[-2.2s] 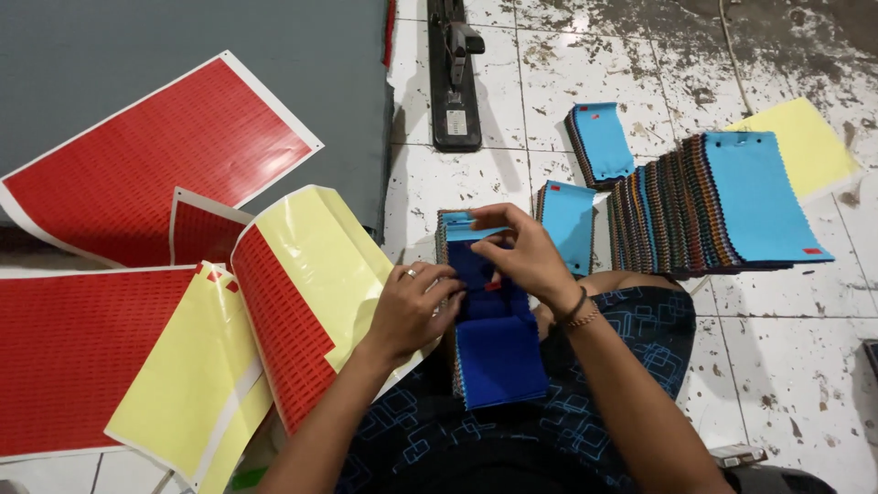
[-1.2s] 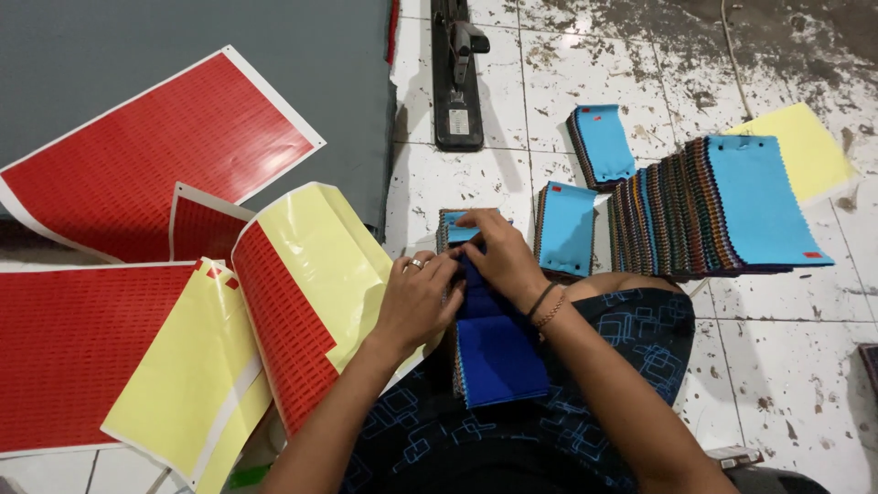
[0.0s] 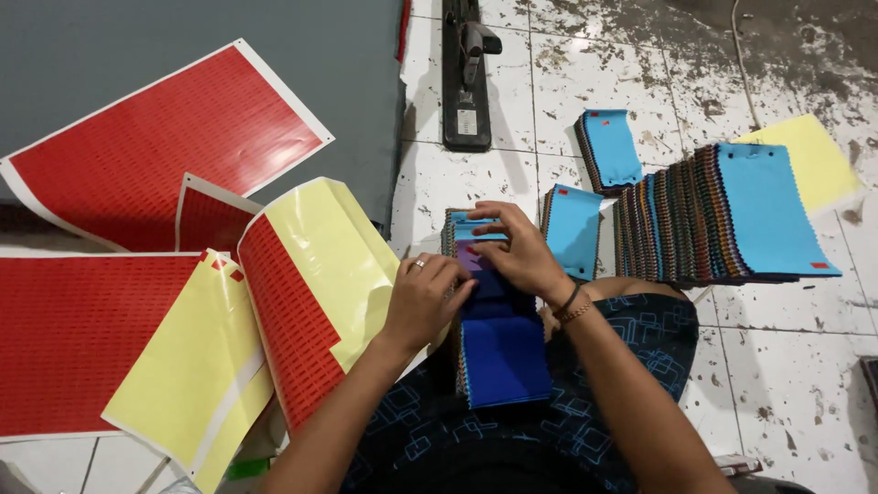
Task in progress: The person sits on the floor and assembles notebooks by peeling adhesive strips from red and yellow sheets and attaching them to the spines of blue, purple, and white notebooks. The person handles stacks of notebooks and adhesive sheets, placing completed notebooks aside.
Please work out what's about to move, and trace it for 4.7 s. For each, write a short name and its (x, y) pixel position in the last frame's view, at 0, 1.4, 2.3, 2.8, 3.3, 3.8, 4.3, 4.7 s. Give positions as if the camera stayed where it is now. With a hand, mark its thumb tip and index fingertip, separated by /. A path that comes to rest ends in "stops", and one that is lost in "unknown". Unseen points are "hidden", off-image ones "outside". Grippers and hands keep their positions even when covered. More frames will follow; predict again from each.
curled half-peeled red and yellow sticker sheet: (320, 294) (320, 294) (320, 294) (302, 316) (292, 318) (296, 332) stops
left hand: (473, 280)/(465, 276) (477, 271)/(475, 264) (495, 320)/(501, 282) (353, 359)/(329, 330) (326, 351)/(313, 320) (332, 372)/(315, 338) (333, 367)/(314, 326) (328, 367)/(307, 327)
right hand: (477, 246)/(472, 213) (504, 245)/(495, 224) (546, 246)/(535, 232) (395, 322)/(379, 308) (330, 350)/(316, 338) (335, 348)/(325, 343) (336, 358)/(309, 337) (334, 355)/(311, 324)

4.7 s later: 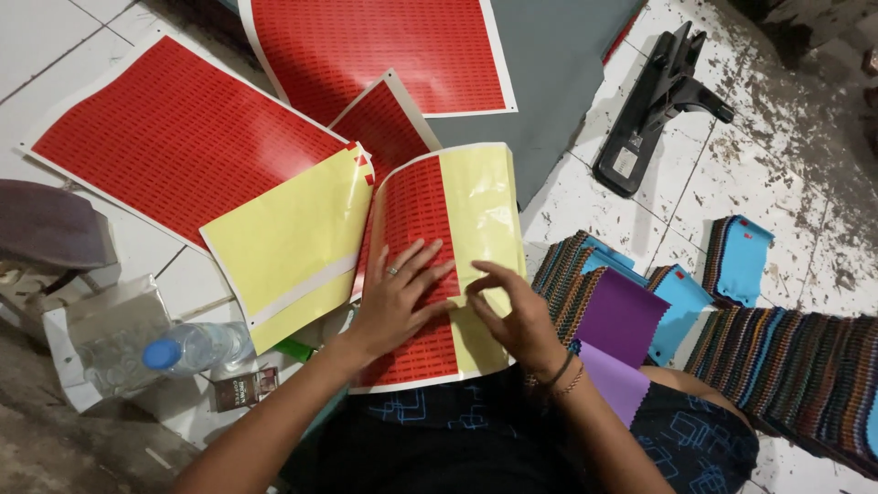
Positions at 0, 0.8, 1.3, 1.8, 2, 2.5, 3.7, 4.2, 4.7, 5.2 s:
open multicolored fabric swatch book: (610, 343) (610, 343) (610, 343) (610, 343) (610, 343) (611, 355) (625, 355) (618, 355) stops
curled half-peeled red and yellow sticker sheet: (444, 263) (446, 266) (450, 267) (448, 267) (460, 261) (471, 265) stops
left hand: (453, 306)/(455, 262) (441, 304)/(450, 267) (447, 295)/(444, 274) (458, 298)/(453, 263) (512, 296)/(520, 270) (616, 267)/(619, 263) (620, 305)/(618, 300) (615, 314)/(620, 297) (611, 315)/(622, 280) (614, 290)/(616, 274)
right hand: (469, 300)/(471, 263) (463, 294)/(457, 258) (452, 292)/(425, 258) (494, 291)/(499, 246) (620, 284)/(626, 269) (634, 285)/(629, 287) (683, 299)/(686, 281) (639, 286)/(641, 267) (635, 284)/(635, 265) (632, 283)/(642, 259)

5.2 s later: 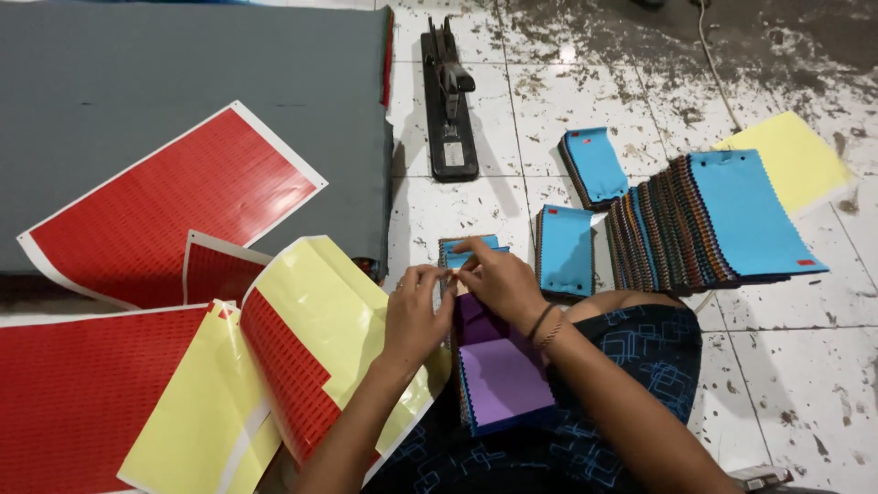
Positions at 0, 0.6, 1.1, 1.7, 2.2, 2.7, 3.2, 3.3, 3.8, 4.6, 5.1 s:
left hand: (454, 290)/(449, 275) (450, 304)/(462, 302) (464, 310)/(455, 304) (467, 310)/(457, 303) (461, 284)/(456, 274) (474, 321)/(463, 316) (466, 317)/(462, 305) (467, 315)/(460, 298) (462, 295)/(452, 280) (470, 301)/(468, 289) (499, 417)/(495, 387)
right hand: (462, 276)/(455, 251) (475, 270)/(474, 230) (464, 273)/(455, 249) (469, 269)/(456, 247) (468, 281)/(466, 250) (462, 271)/(465, 241) (463, 268)/(460, 252) (463, 270)/(460, 253) (464, 271)/(452, 245) (515, 276)/(505, 258) (488, 331)/(483, 305)

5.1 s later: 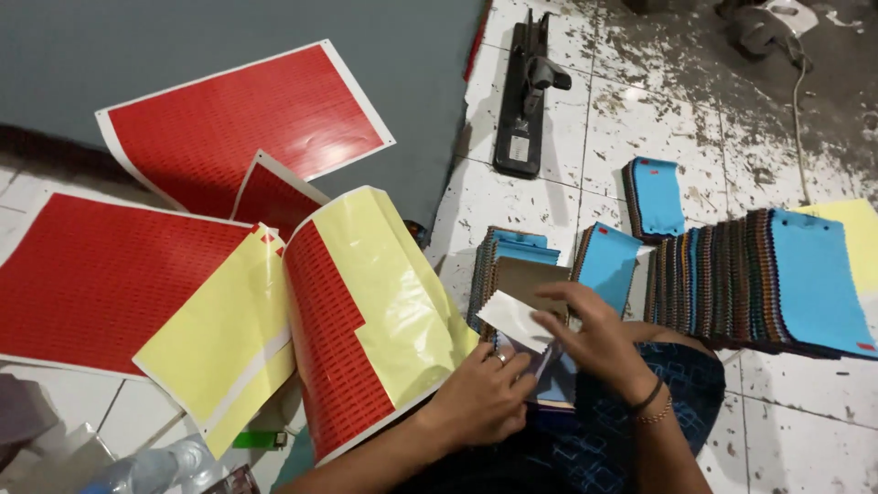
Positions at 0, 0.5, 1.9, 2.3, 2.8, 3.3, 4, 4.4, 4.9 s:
curled half-peeled red and yellow sticker sheet: (370, 313) (370, 313) (357, 316) (355, 318) (357, 322) stops
left hand: (523, 406)/(526, 378) (534, 427)/(518, 401) (373, 336)/(346, 286) (361, 328)/(347, 289) (361, 340)/(348, 295) (360, 334)/(347, 308) (357, 325)/(347, 297) (356, 326)/(349, 310) (356, 327)/(345, 290)
right hand: (534, 322)/(534, 296) (542, 317)/(545, 312) (365, 327)/(364, 316) (362, 317)/(343, 303) (361, 329)/(341, 310) (356, 330)/(331, 297) (363, 320)/(347, 270) (352, 327)/(326, 300) (355, 308)/(328, 277)

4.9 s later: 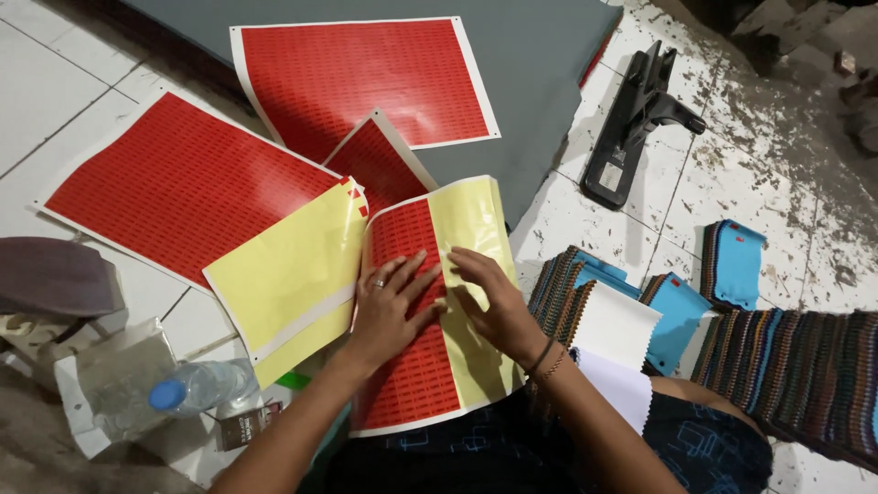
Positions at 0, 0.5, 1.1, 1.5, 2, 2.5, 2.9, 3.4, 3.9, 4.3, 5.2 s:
curled half-peeled red and yellow sticker sheet: (439, 305) (440, 305) (470, 294) (475, 282) stops
left hand: (441, 306)/(440, 268) (441, 308)/(434, 283) (538, 289)/(545, 271) (606, 282)/(609, 274) (609, 292)/(606, 285) (617, 304)/(620, 299) (598, 326)/(605, 327) (599, 312)/(603, 305) (600, 314)/(604, 312) (609, 301)/(614, 285) (604, 323)/(599, 310)
right hand: (456, 289)/(446, 253) (436, 298)/(414, 263) (638, 303)/(635, 305) (631, 296)/(620, 298) (614, 297)/(616, 298) (639, 307)/(632, 306) (640, 305)/(643, 281) (627, 299)/(625, 279) (628, 299)/(627, 278) (619, 301)/(631, 279) (625, 292)/(636, 268)

